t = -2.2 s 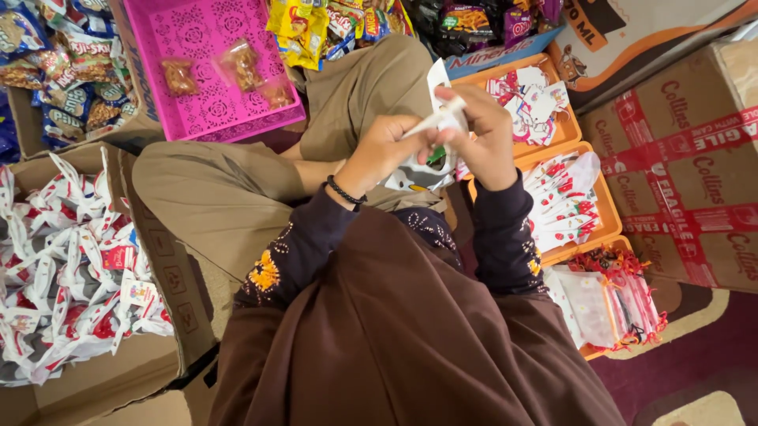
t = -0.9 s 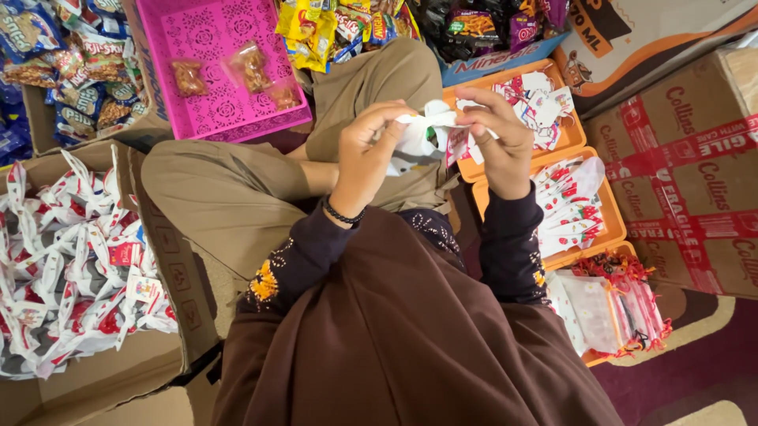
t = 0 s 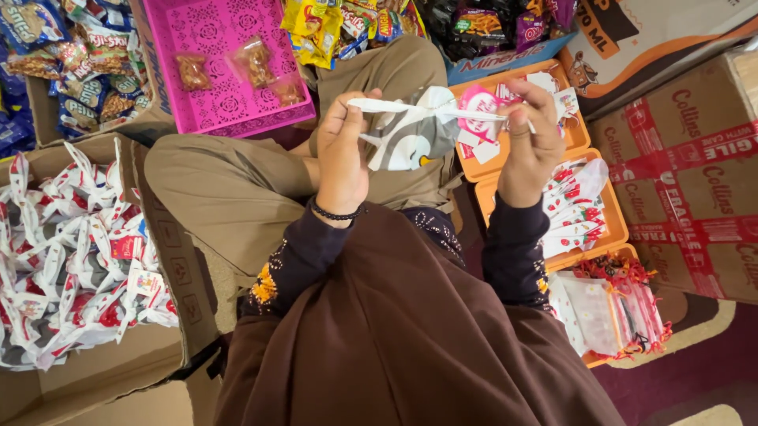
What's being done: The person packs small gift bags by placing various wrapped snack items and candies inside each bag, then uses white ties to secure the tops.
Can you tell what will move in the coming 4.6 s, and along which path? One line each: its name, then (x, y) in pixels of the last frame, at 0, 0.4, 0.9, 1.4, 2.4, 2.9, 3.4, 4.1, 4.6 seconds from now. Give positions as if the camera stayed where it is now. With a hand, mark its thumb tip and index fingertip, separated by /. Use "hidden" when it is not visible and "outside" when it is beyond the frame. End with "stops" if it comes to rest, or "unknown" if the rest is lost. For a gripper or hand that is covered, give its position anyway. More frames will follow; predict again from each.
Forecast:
penguin-print gift bag: (412, 133) (408, 134) (375, 126) (159, 209) (47, 385) (23, 402) (55, 409) stops
strawberry-print gift bag: (568, 220) (568, 220) (568, 220) (568, 220) (568, 220) (568, 220) (568, 220) (568, 220) (543, 264)
left hand: (358, 109)/(368, 98) (343, 100)/(343, 65) (390, 150)/(356, 86) (180, 203)/(120, 205) (63, 389)/(44, 413) (31, 411)/outside (134, 267)/(115, 262) (318, 163)/(309, 160) (319, 175)/(308, 157)
right hand: (514, 112)/(496, 111) (450, 147)/(442, 147) (427, 155)/(414, 150) (386, 143)/(395, 114) unknown

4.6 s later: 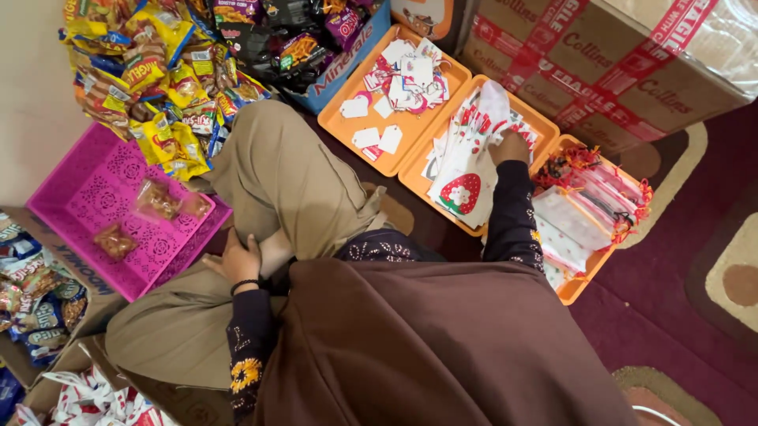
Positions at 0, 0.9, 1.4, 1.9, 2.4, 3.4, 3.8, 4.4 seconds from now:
strawberry-print gift bag: (464, 185) (480, 168) (358, 111) (249, 163) (197, 166) (238, 194) (241, 193) (131, 265)
left hand: (252, 235)/(233, 226) (259, 235)/(239, 227) (272, 184)/(270, 165) (278, 171)/(261, 166) (238, 183)/(231, 183) (273, 192)/(245, 170) (284, 207)/(254, 185) (149, 260)/(132, 252)
right hand: (489, 145)/(501, 134) (493, 142)/(496, 146) (362, 141)/(340, 131) (273, 171)/(274, 163) (315, 161)/(309, 161) (267, 189)/(235, 159) (292, 183)/(287, 172) (210, 203)/(196, 197)

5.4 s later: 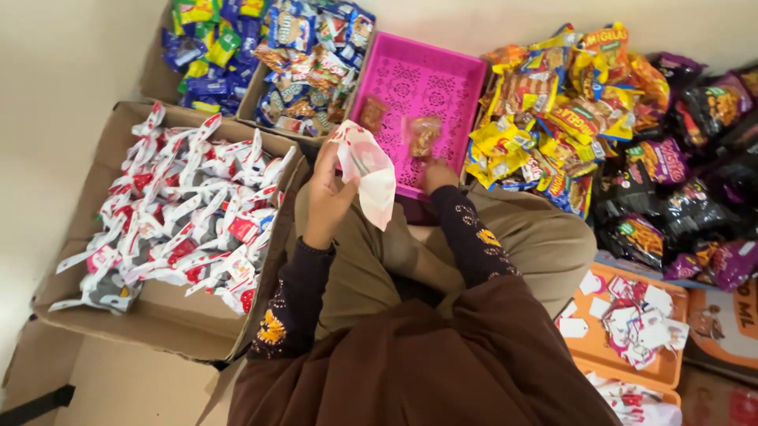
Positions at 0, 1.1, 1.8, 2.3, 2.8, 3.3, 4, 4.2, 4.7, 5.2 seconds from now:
strawberry-print gift bag: (365, 168) (469, 156) (481, 165) (475, 162) (441, 181) (445, 145) (450, 143) (453, 145) (491, 146) (498, 157)
small clear packet of brown snacks: (429, 163) (480, 176) (479, 161) (458, 165) (436, 192) hidden hidden hidden hidden hidden
white, green and red snack packet: hidden hidden hidden hidden hidden hidden hidden (393, 134) (390, 143) (397, 149)
left hand: (362, 180)/(341, 141) (455, 179)/(464, 124) (460, 183)/(482, 119) (446, 172)/(470, 124) (408, 159)/(418, 148) (385, 96)/(370, 85) (350, 104)/(346, 83) (361, 117)/(360, 99) (400, 147)/(398, 144) (393, 139)/(389, 146)
right hand: (427, 176)/(431, 164) (471, 194)/(498, 159) (488, 197)/(478, 172) (467, 171)/(523, 131) (491, 141)/(487, 149) (488, 124)/(476, 141) (493, 129)/(478, 135) (504, 137)/(485, 138) (545, 135)/(524, 140) (541, 141)/(521, 146)

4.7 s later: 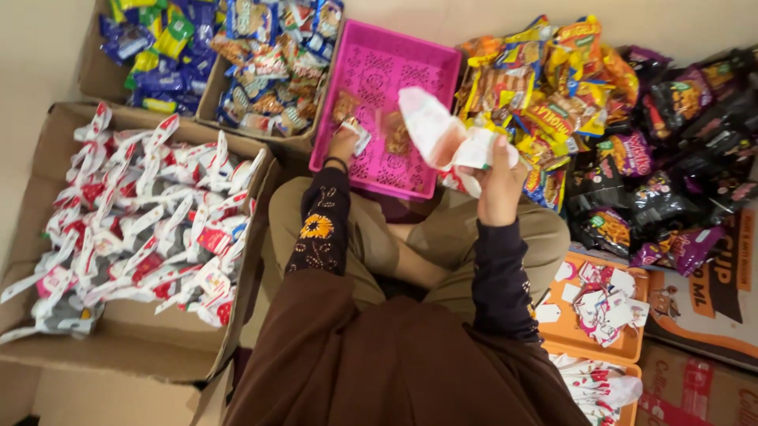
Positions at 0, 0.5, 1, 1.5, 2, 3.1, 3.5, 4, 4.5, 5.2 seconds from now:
strawberry-print gift bag: (454, 143) (461, 155) (453, 148) (437, 161) (411, 162) (359, 155) (365, 173) (364, 149) (373, 111) (371, 95)
white, green and red snack packet: (354, 135) (361, 141) (383, 141) (395, 182) (380, 174) (333, 179) (343, 168) (355, 155) (363, 115) (355, 98)
left hand: (365, 138)/(363, 135) (357, 131)/(353, 138) (354, 150)/(342, 147) (366, 172)/(387, 183) (362, 170)/(377, 162) (347, 178)/(317, 147) (355, 185)/(334, 160) (216, 144)/(205, 134) (227, 77)/(214, 72) (221, 84)/(196, 69)
right hand: (506, 133)/(486, 137) (502, 138)/(484, 142) (487, 137)/(469, 141) (457, 143)/(436, 159) (422, 149)/(410, 163) (355, 186)/(355, 203) (358, 182)/(356, 197) (401, 111)/(389, 121) (410, 84)/(396, 93) (411, 70)/(398, 83)

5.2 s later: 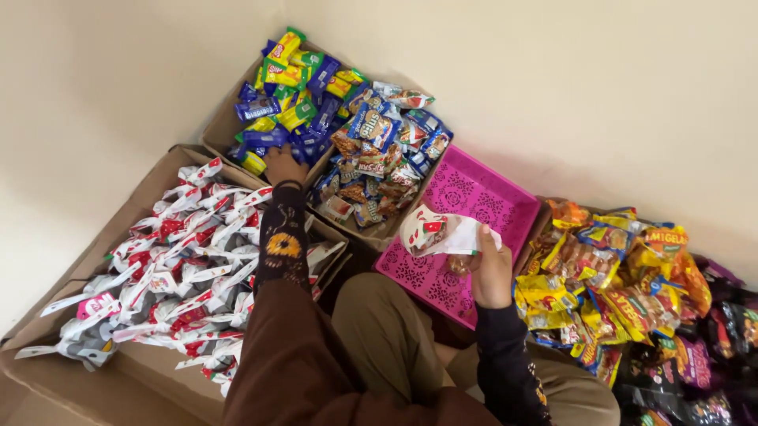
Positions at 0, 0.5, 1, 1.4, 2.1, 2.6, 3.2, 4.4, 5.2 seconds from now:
strawberry-print gift bag: (444, 233) (461, 258) (455, 333) outside outside outside outside outside outside
white, green and red snack packet: (429, 231) (448, 259) hidden hidden hidden hidden hidden hidden hidden
blue cookie packet: (280, 148) (350, 214) (398, 358) outside outside outside outside hidden hidden
left hand: (305, 164)/(289, 145) (332, 227)/(339, 193) (362, 383)/(393, 332) outside outside outside outside outside outside
right hand: (489, 227)/(473, 232) (504, 250)/(484, 249) (490, 325)/(471, 321) outside/(471, 424) outside outside outside outside outside

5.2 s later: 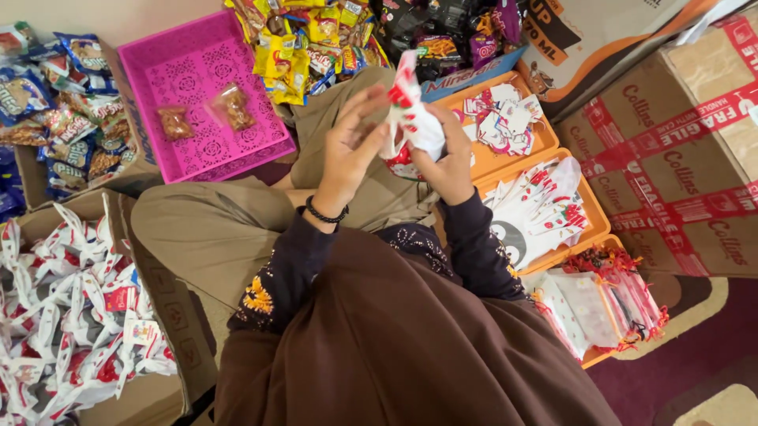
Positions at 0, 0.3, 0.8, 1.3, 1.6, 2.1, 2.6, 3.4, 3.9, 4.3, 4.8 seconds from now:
strawberry-print gift bag: (411, 133) (408, 135) (417, 144) (412, 146) (406, 156) (396, 156) (405, 158) (386, 158) (380, 162) stops
left hand: (391, 127)/(390, 98) (407, 144)/(403, 123) (403, 157)/(378, 88) (416, 167)/(393, 124) (409, 161)/(399, 132) (392, 147)/(381, 134) (390, 126)/(391, 153) (359, 130)/(368, 132) (352, 135)/(358, 130) (352, 136)/(359, 132) (356, 136)/(364, 135)
right hand: (407, 145)/(424, 109) (403, 143)/(419, 114) (432, 129)/(437, 117) (427, 130)/(430, 120) (429, 127)/(423, 127) (439, 122)/(430, 121) (469, 108)/(453, 104) (473, 129)/(477, 118) (439, 172)/(456, 160) (455, 169)/(461, 156) (468, 162)/(467, 164)

